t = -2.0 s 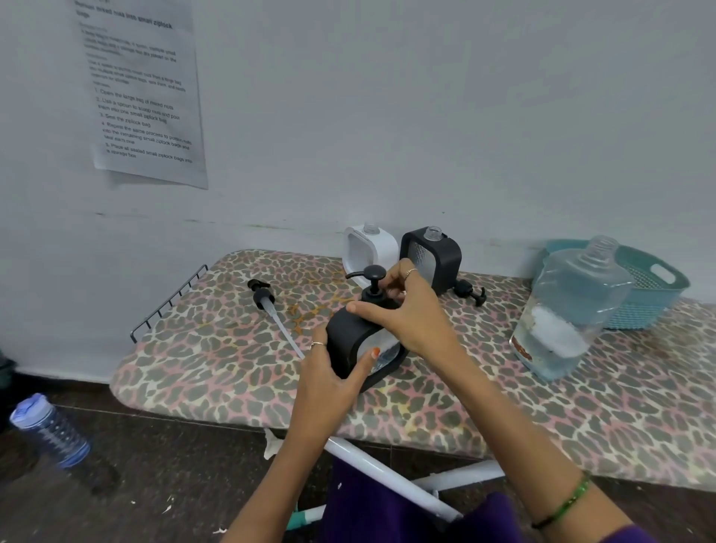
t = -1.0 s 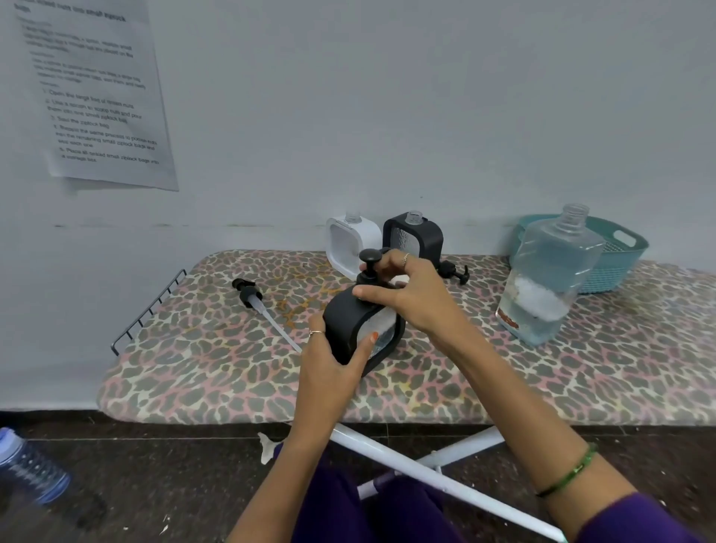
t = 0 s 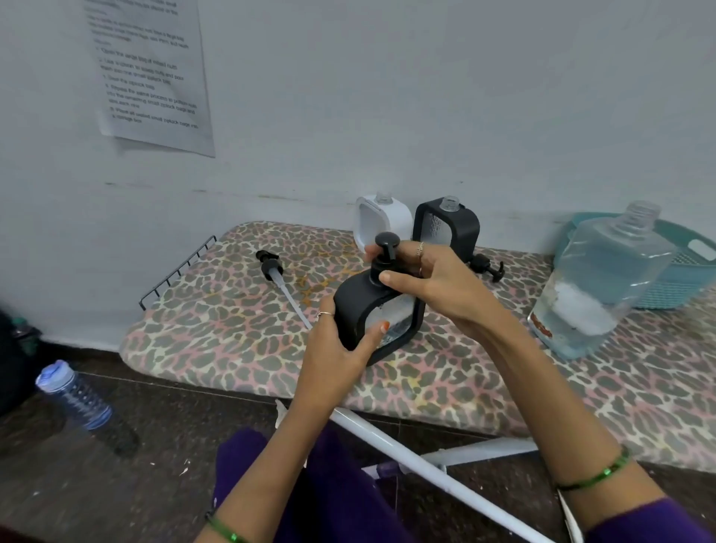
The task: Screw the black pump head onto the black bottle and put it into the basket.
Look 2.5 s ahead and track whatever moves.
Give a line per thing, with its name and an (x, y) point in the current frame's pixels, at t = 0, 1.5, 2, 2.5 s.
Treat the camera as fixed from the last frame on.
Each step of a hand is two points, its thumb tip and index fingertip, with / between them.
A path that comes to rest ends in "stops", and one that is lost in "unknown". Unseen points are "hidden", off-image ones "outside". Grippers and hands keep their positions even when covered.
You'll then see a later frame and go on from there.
black square bottle: (378, 316) (380, 313) (375, 303) (391, 302)
right hand: (380, 277)/(369, 249) (375, 275)/(380, 248) (366, 267)/(382, 248) (390, 307)/(373, 258)

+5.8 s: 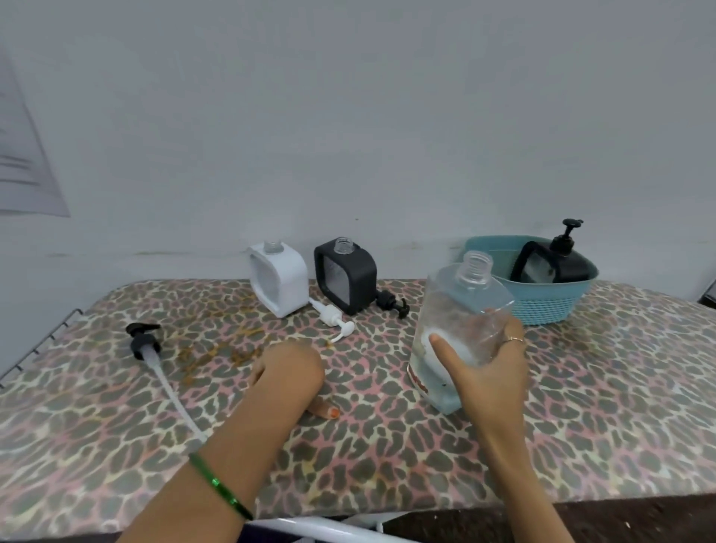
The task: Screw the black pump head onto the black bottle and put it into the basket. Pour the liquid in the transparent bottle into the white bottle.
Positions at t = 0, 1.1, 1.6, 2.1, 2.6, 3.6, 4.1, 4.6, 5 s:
white square bottle: (279, 278) (279, 261) (307, 328) (324, 377) stops
large transparent bottle: (460, 334) (461, 327) (458, 332) (434, 334) (406, 317) (420, 314) (416, 311) stops
left hand: (309, 401)/(295, 376) (305, 269)/(259, 238) (312, 322)/(290, 280) (332, 400)/(305, 339) (332, 402)/(282, 346) (333, 400)/(292, 348) stops
right hand: (432, 337)/(478, 303) (423, 345)/(470, 309) (427, 343)/(462, 305) (408, 345)/(438, 320) (409, 347)/(426, 282) (433, 318)/(408, 271) (432, 312)/(405, 265) (432, 313)/(403, 266) (431, 311)/(399, 266)

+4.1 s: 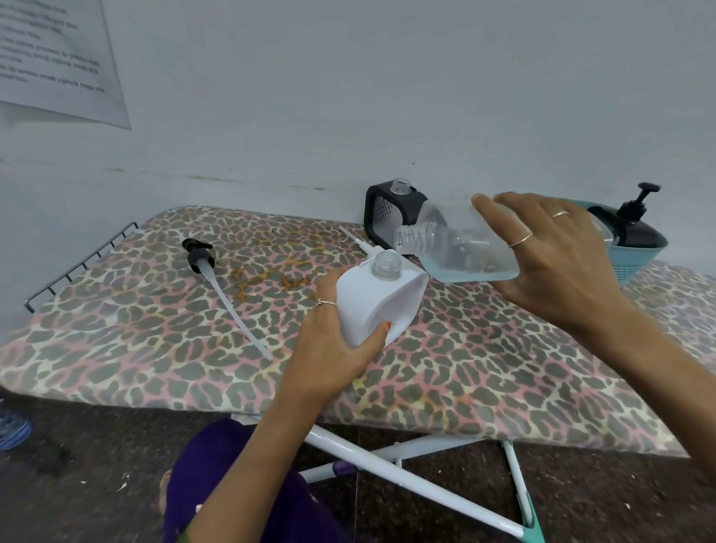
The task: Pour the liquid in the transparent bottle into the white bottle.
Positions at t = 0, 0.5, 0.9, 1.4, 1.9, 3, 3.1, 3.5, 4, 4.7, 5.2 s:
large transparent bottle: (492, 241) (493, 240) (492, 240) (494, 239) (496, 237) (500, 234) (501, 234) stops
right hand: (498, 253)/(483, 196) (497, 254)/(482, 197) (498, 251)/(478, 196) (505, 253)/(481, 193) (503, 248)/(483, 191) (504, 246)/(487, 186) (504, 247)/(488, 186) (507, 246)/(489, 185) (507, 248)/(489, 185) (510, 243)/(492, 184) (510, 241)/(491, 182)

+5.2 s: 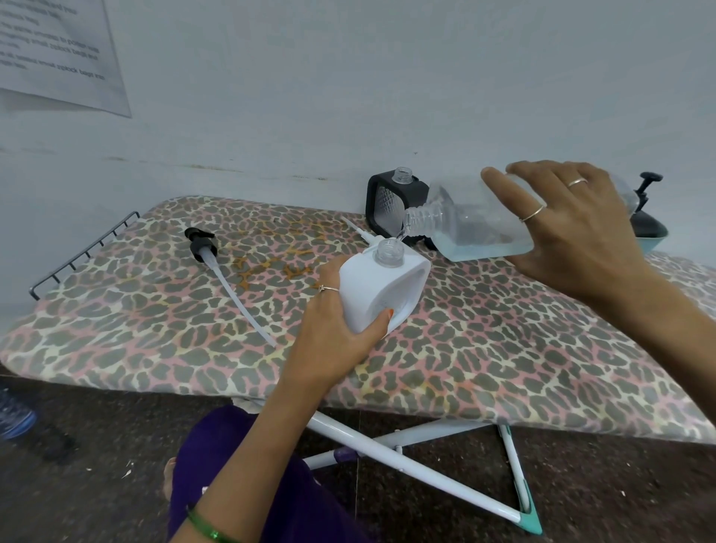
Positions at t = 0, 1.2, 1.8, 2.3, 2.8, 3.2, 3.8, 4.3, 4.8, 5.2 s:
left hand: (391, 312)/(357, 258) (392, 311)/(354, 254) (386, 294)/(359, 255) (381, 289)/(363, 258) stops

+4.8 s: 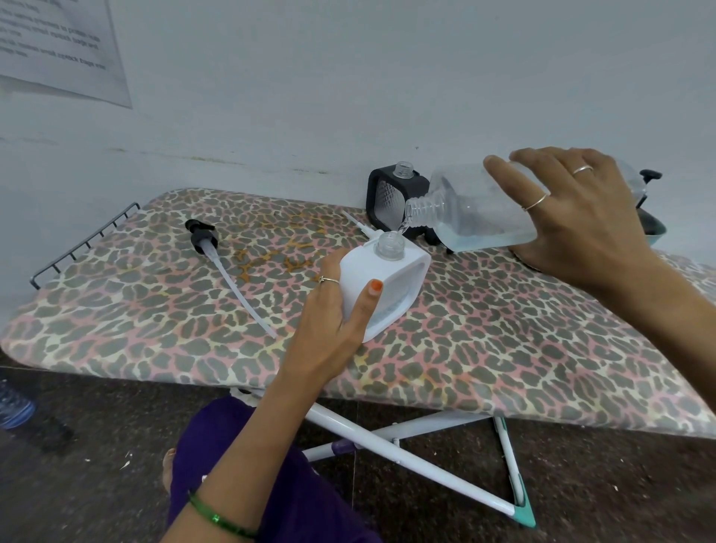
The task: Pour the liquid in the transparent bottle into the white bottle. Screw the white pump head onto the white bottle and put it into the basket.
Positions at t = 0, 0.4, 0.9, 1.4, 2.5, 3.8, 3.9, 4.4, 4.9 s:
white square bottle: (385, 283) (385, 283) (385, 283) (384, 284) (385, 283) (386, 280) (386, 279) (371, 279) (371, 277)
large transparent bottle: (511, 206) (512, 206) (512, 205) (510, 206) (503, 213) (532, 253) (531, 252) (537, 244) (537, 244)
left hand: (378, 281)/(361, 251) (379, 281)/(362, 251) (378, 282)/(363, 250) (378, 279)/(362, 250) (378, 281)/(362, 248) (398, 300)/(361, 247) (395, 298)/(360, 249) (375, 292)/(347, 253) (385, 294)/(347, 252)
right hand: (510, 220)/(497, 157) (515, 217)/(497, 159) (510, 218)/(497, 156) (513, 217)/(496, 158) (509, 226)/(490, 166) (497, 253)/(551, 221) (494, 254)/(549, 224) (567, 236)/(597, 209) (377, 233)/(368, 223)

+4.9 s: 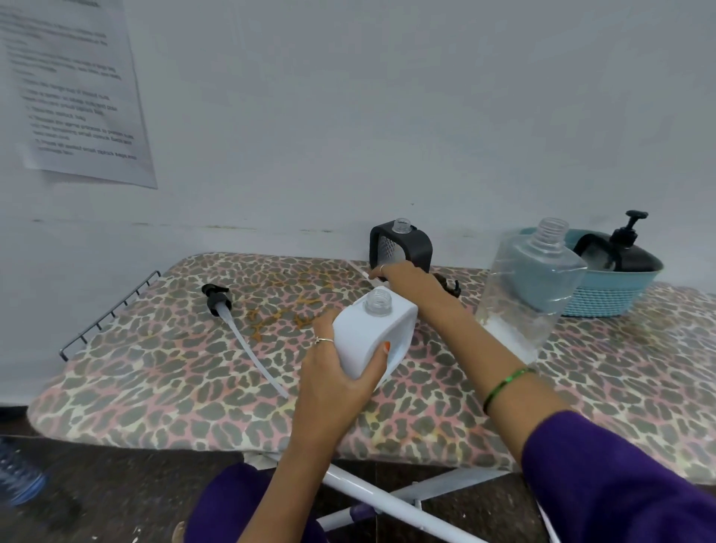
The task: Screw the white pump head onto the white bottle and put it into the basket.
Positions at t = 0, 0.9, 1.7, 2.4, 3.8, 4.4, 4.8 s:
white pump head: (374, 281) (461, 232) (423, 224) (383, 285) stops
right hand: (381, 285)/(372, 276) (482, 241)/(449, 233) (424, 246)/(404, 252) (420, 309)/(405, 258) (361, 298)/(385, 288) (370, 306)/(375, 284) (371, 302)/(379, 276)

